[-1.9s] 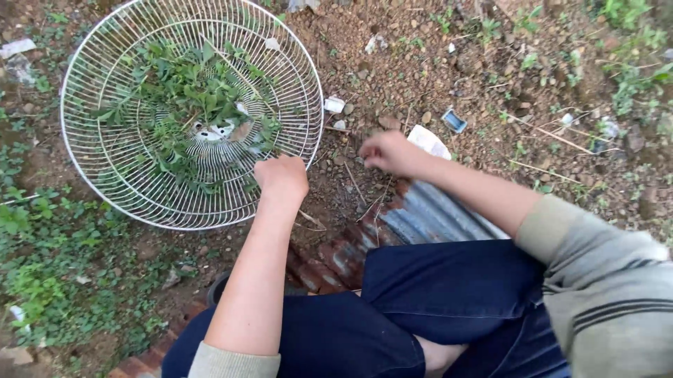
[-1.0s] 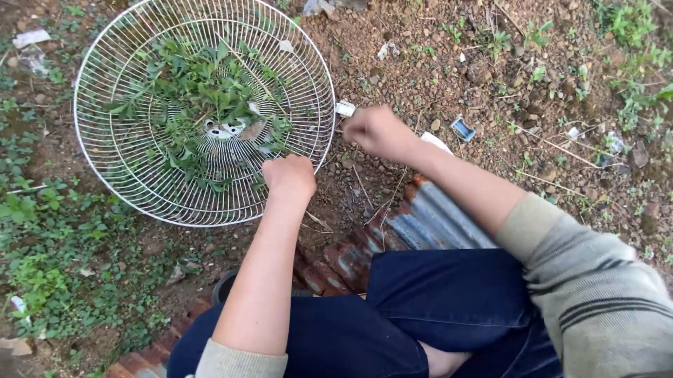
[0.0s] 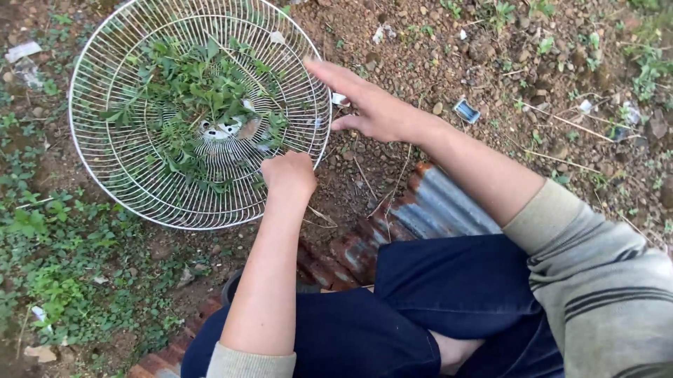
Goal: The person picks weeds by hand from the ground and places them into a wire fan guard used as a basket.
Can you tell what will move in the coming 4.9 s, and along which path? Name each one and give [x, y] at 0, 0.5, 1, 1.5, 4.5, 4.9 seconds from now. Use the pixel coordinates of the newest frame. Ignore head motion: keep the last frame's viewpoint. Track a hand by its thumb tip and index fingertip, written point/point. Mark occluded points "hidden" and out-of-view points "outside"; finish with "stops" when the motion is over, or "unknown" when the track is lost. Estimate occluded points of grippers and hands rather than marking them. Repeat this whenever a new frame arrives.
right hand: [328, 125]/[303, 65] [399, 143]/[395, 140] [379, 132]/[380, 136] [347, 157]/[343, 148] [322, 179]/[305, 172] [329, 211]/[297, 195]

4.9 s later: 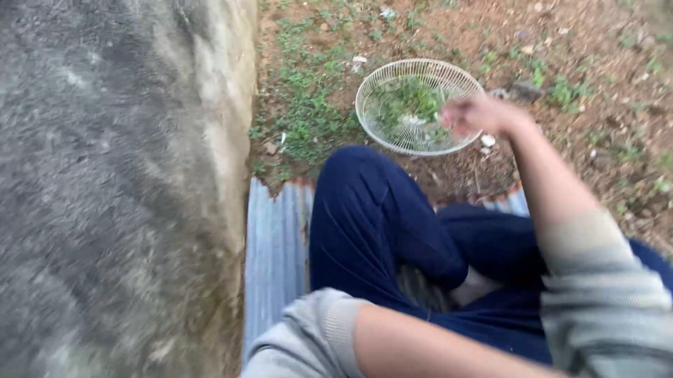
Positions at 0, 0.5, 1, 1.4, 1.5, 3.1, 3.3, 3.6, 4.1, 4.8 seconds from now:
left hand: outside [510, 197]/[518, 200] [381, 137]/[384, 128] [365, 100]/[368, 97] [365, 97]/[370, 95] [342, 95]/[343, 94] [342, 101]/[348, 100] [341, 96]/[348, 96] [348, 105]/[349, 107] [348, 102]/[349, 106]
right hand: [453, 118]/[441, 113] [455, 148]/[456, 148] [420, 165]/[417, 167] [338, 151]/[337, 152] [328, 140]/[325, 142] unknown

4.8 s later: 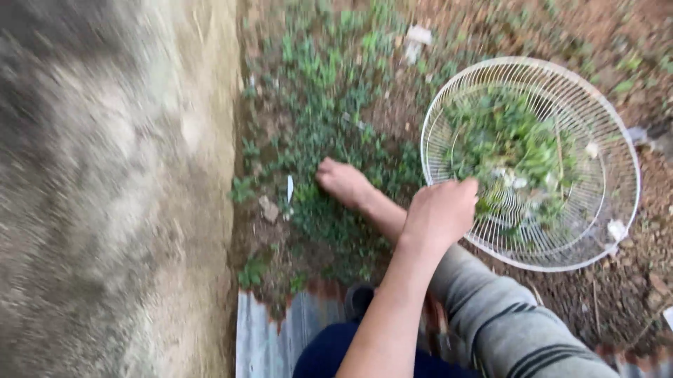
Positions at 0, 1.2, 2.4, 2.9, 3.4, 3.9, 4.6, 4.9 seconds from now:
left hand: [471, 197]/[466, 196] [492, 181]/[497, 163] [494, 176]/[503, 171] [504, 172]/[511, 167] [507, 178]/[516, 174] [539, 197]/[544, 200] [536, 196]/[543, 195] [533, 196]/[541, 192]
right hand: [328, 180]/[324, 178] [339, 183]/[335, 177] [464, 168]/[460, 155] [364, 182]/[355, 164] [374, 174]/[369, 173] [484, 149]/[479, 132] [396, 177]/[395, 174] [396, 183]/[387, 179]

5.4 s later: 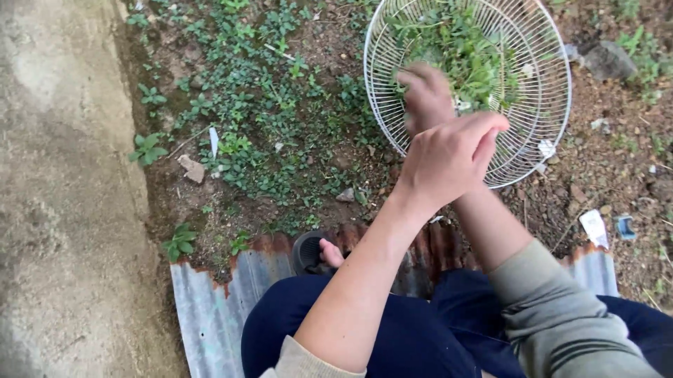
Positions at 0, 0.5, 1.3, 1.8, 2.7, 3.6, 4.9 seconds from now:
light green weed clump: [236, 145] [236, 145] [236, 145] [228, 156] [219, 163] [226, 174] hidden
left hand: [494, 127]/[502, 126] [493, 122]/[502, 121] [499, 119]/[507, 116] [492, 115]/[497, 115] [485, 114]/[493, 111] [486, 109]/[493, 109] [483, 99]/[499, 91]
right hand: [413, 90]/[399, 73] [339, 118]/[329, 114] [383, 114]/[373, 99] [243, 155]/[230, 150] [250, 172]/[235, 171] [238, 172]/[227, 168] [308, 127]/[301, 102]

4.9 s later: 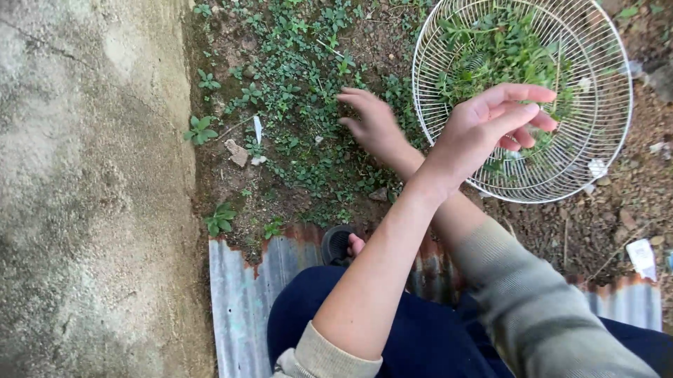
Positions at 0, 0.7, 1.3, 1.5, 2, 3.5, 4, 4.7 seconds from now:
white wire fan guard: [522, 92] [522, 92] [522, 92] [527, 89] [559, 73] stops
dark green leafy weed clump: [397, 92] [397, 92] [397, 92] [397, 92] [397, 92] [391, 89] [395, 103] [399, 122]
left hand: [531, 107]/[549, 100] [525, 100]/[542, 92] [551, 137]/[565, 136] [536, 130]/[551, 123] [536, 128]/[551, 123] [527, 127]/[538, 123] [524, 122]/[537, 116] [522, 127]/[535, 123]
right hand: [342, 120]/[339, 95] [339, 122]/[333, 117] [463, 117]/[466, 79] [422, 138]/[430, 94] [396, 102]/[406, 65] [389, 100]/[390, 81] [398, 117]/[393, 91] [397, 132]/[396, 116]

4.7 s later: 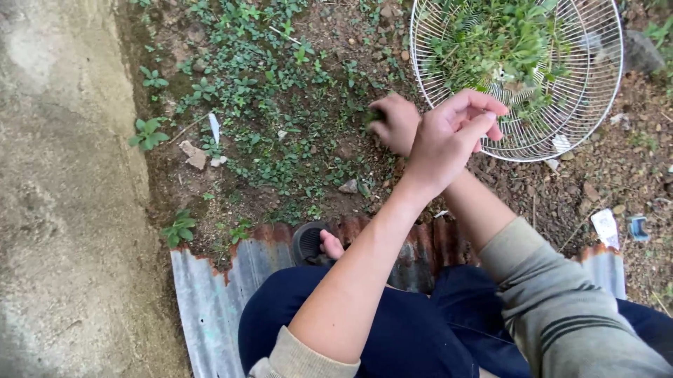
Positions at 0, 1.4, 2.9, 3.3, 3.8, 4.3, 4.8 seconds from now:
small green weed sprig: hidden hidden [284, 92] [284, 92] [275, 96] [252, 90] [262, 96]
left hand: [492, 116]/[505, 112] [494, 116]/[503, 115] [502, 119]/[511, 118] [496, 119]/[506, 119] [491, 118]/[501, 116] [488, 109]/[497, 108] [438, 80]/[447, 70]
right hand: [373, 125]/[371, 108] [342, 83]/[331, 77] [308, 136]/[294, 108] [307, 122]/[298, 114] [291, 115]/[272, 102] [258, 93]/[250, 83] [262, 104]/[259, 99]

